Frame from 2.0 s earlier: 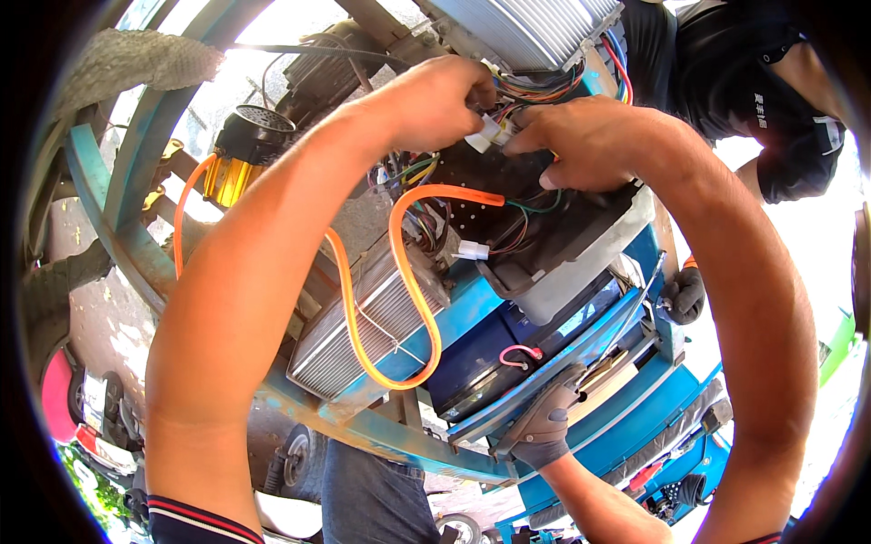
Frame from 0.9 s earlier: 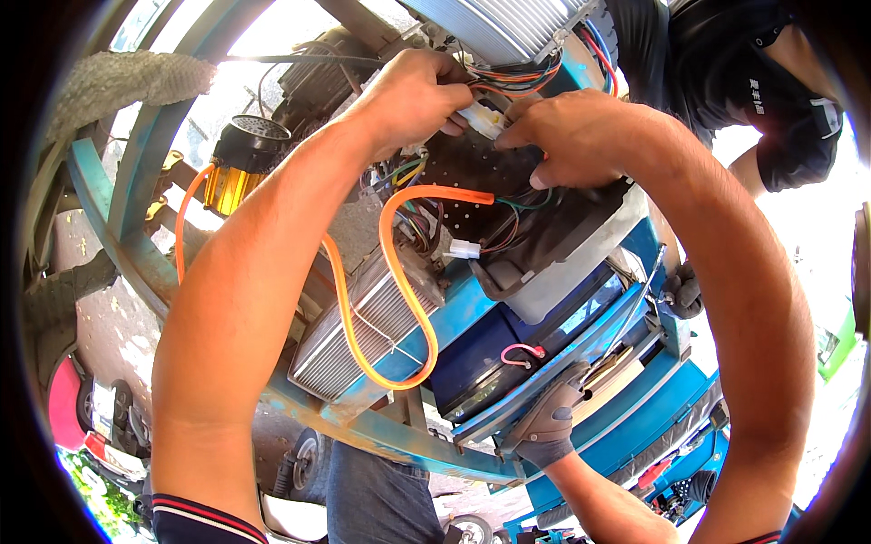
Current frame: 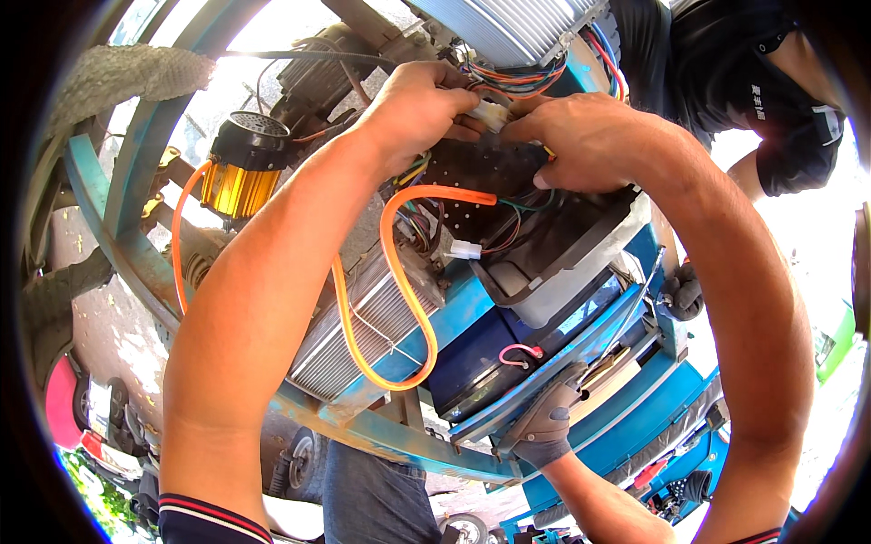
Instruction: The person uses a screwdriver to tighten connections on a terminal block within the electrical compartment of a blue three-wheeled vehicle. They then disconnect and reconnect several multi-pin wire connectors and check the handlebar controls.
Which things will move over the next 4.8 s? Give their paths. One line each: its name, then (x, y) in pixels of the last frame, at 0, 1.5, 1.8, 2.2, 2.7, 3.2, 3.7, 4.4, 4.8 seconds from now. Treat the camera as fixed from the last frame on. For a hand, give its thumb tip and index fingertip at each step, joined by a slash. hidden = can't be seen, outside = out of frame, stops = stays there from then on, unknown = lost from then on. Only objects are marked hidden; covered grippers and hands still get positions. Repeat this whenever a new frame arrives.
translucent multi-pin wire connector: (490, 114) (515, 134) (516, 136) (513, 130) (532, 129) (532, 129) (532, 129) hidden hidden
blue wire connector: hidden (467, 77) (467, 77) (469, 90) (471, 117) (474, 158) (513, 132) stops
left hand: (479, 95)/(481, 92) (501, 124)/(521, 114) (501, 133)/(519, 115) (469, 144)/(488, 124) (496, 122)/(507, 84) (500, 109)/(507, 111) (453, 115)/(467, 76) (479, 92)/(482, 87) (517, 129)/(520, 107)
right hand: (552, 176)/(520, 138) (528, 130)/(531, 122) (539, 134)/(536, 120) (598, 138)/(574, 121) (627, 164)/(572, 112) (623, 165)/(568, 105) (598, 139)/(518, 90) (534, 136)/(525, 94) (544, 125)/(537, 94)

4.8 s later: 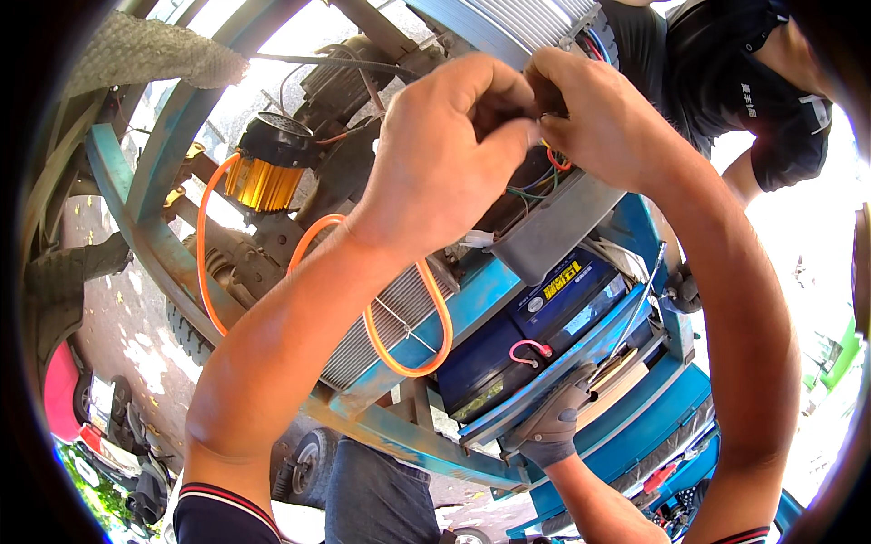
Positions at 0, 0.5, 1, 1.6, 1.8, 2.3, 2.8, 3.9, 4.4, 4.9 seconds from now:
dark grey plastic cover flap: (558, 226) (558, 226) (558, 226) (558, 226) (558, 226) (558, 226) (558, 226) (566, 226) (573, 228) (579, 224)
white socket connector with thin wires: (478, 238) (487, 206) (498, 172) (511, 154) (507, 150) (510, 147) (513, 143) (493, 152) stops
white plug with coloured wires: (519, 128) (523, 132) (530, 141) (529, 138) (528, 130) (523, 133) (524, 131) (497, 139) stops
left hand: (522, 123)/(524, 105) (464, 243)/(471, 232) (508, 193)/(506, 173) (507, 170)/(511, 146) (507, 169)/(510, 143) (506, 164)/(506, 136) (508, 156)/(509, 131) (505, 166)/(491, 133) (535, 161)/(523, 116) (514, 148)/(512, 123)
right hand: (546, 123)/(539, 97) (570, 135)/(546, 131) (562, 151)/(549, 137) (551, 142)/(534, 126) (542, 128)/(540, 128) (521, 110)/(550, 129) (533, 110)/(533, 117) (626, 150)/(616, 110) (627, 161)/(619, 140) (633, 176)/(590, 127)

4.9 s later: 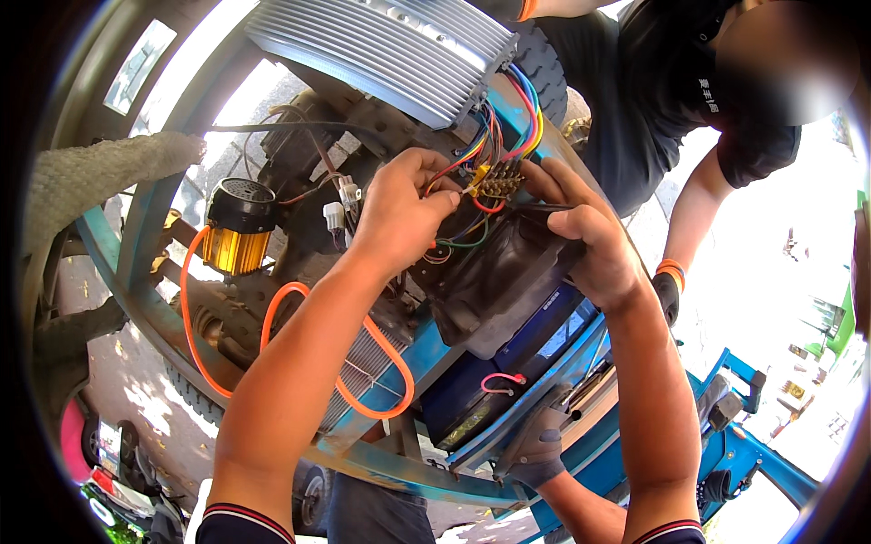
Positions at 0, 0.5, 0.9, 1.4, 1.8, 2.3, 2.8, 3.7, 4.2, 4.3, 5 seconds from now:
blue wire connector: (461, 161) (461, 161) (461, 161) (421, 176) (390, 187) (381, 185) (382, 176) (442, 168) stops
wiring harness with white plugs: (335, 215) (335, 215) (335, 215) (335, 215) (335, 215) (335, 215) (335, 215) (341, 221) (345, 206) (350, 195) (373, 179)
left hand: (451, 199)/(450, 171) (416, 296)/(426, 264) (452, 176)/(471, 140) (444, 156)/(453, 145) (424, 157)/(431, 140) (417, 171)/(435, 147) (383, 164)/(404, 136) (348, 229)/(348, 218) (357, 239)/(362, 210) (373, 221)/(381, 199) (283, 239)/(295, 247)
right hand: (564, 219)/(527, 165) (570, 217)/(532, 162) (571, 217)/(525, 164) (574, 217)/(526, 163) (575, 217)/(528, 165) (575, 211)/(533, 164) (580, 213)/(541, 162) (583, 211)/(540, 162) (585, 213)/(541, 160) stops

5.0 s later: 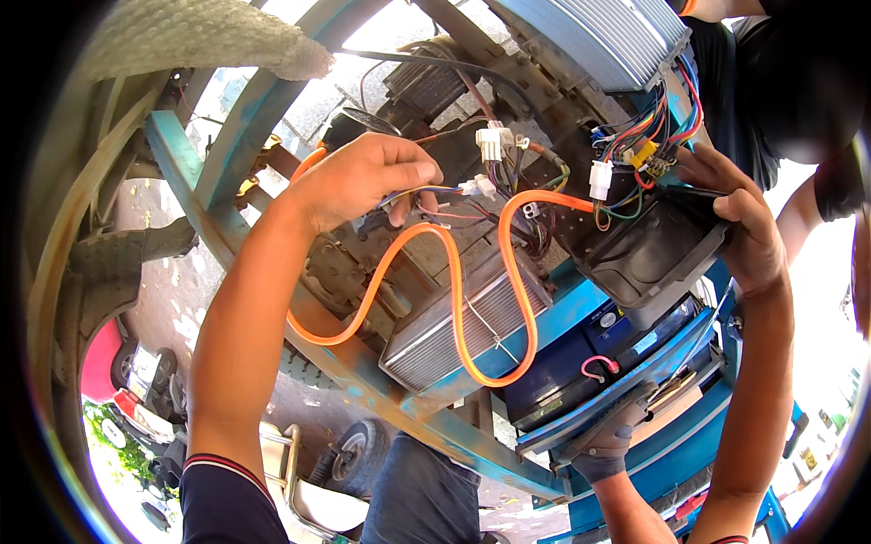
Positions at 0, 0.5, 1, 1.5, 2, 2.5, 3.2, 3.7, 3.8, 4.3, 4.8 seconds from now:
dark grey plastic cover flap: (653, 250) (662, 179) (662, 179) (662, 179) (662, 179) (662, 179) (662, 179) (662, 179) (662, 179) (650, 263) (653, 264)
blue wire connector: (599, 133) (599, 133) (599, 133) (599, 133) (599, 133) (599, 133) (599, 133) (599, 133) (599, 133) (600, 140) (607, 149)
small white connector with short lead: (476, 186) (456, 209) (469, 195) hidden hidden hidden (469, 220) (461, 159) (520, 139) (518, 122) (516, 107)
left hand: (428, 172)/(435, 184) (430, 222)/(425, 215) (423, 208)/(422, 202) (463, 198)/(462, 194) (472, 210)/(461, 199) (480, 231)/(479, 203) (462, 224)/(457, 207) (455, 166)/(455, 142) (510, 148)/(508, 124) (590, 154)/(602, 133) (598, 159)/(603, 143)
right hand: (730, 204)/(694, 149) (486, 208)/(478, 195) (517, 200)/(505, 194) (540, 261)/(535, 221) (518, 261)/(513, 224) (496, 239)/(494, 203) (500, 229)/(508, 221) (577, 168)/(570, 159) (621, 149)/(610, 140) (678, 207)/(656, 185) (673, 184)/(641, 157)

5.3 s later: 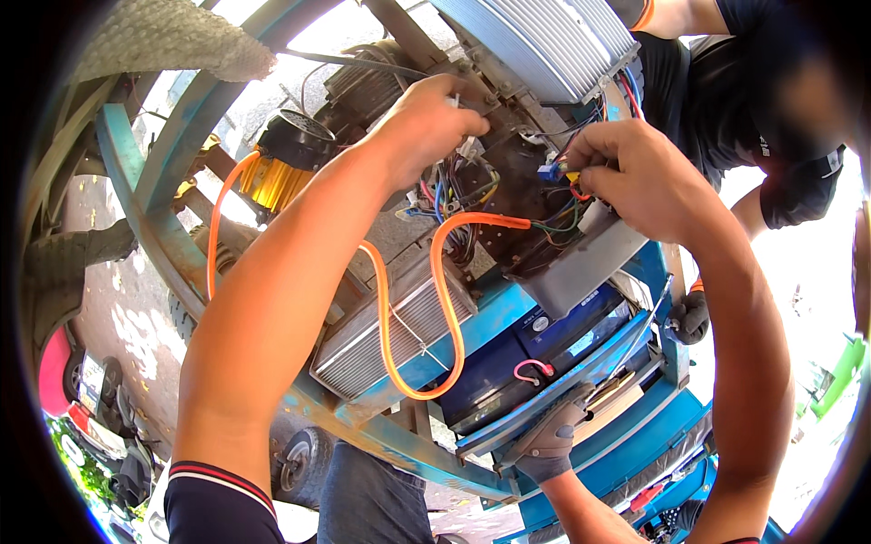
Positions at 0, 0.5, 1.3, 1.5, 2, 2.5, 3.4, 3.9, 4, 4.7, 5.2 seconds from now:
dark grey plastic cover flap: (582, 261) (582, 261) (582, 261) (582, 261) (582, 261) (578, 269) (581, 265) (566, 221) stops
blue wire connector: (550, 171) (557, 183) (550, 181) (548, 177) (544, 164) (550, 143) (611, 141) hidden hidden hidden hidden
small white connector with short lead: (453, 101) (495, 182) (529, 189) (525, 181) (529, 168) (537, 148) (591, 133) hidden hidden hidden hidden
left hand: (482, 121)/(480, 101) (498, 205)/(517, 158) (509, 200)/(536, 177) (508, 192)/(534, 171) (521, 181)/(536, 159) (528, 168)/(536, 140) (551, 134)/(558, 116) (442, 213)/(457, 147) (398, 202)/(401, 149) (369, 446)/(366, 428) (364, 437)/(361, 428)
right hand: (589, 177)/(589, 166) (580, 189)/(575, 177) (572, 180)/(560, 166) (571, 178)/(558, 163) (570, 167)/(559, 154) (610, 181)/(582, 136) (645, 201)/(623, 137) (733, 374)/(747, 351) (738, 435)/(747, 427) (524, 437)/(535, 420) (513, 433)/(528, 416)

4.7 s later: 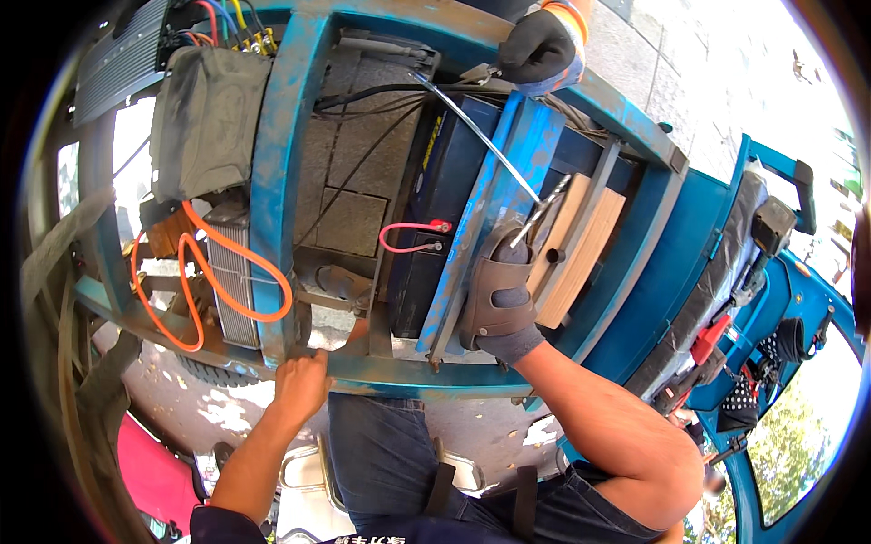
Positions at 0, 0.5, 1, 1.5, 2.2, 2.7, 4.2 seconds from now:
left hand: (330, 385)/(319, 369) (323, 378)/(311, 371) (361, 363)/(355, 347) (350, 371)/(342, 363) (345, 369)/(337, 359) (323, 361)/(320, 348) (731, 410)/(737, 398)
right hand: (470, 318)/(467, 294) (453, 318)/(457, 292) (460, 327)/(471, 301) (469, 339)/(486, 313) (602, 397)/(619, 392) (596, 399)/(614, 389) (721, 378)/(719, 365)

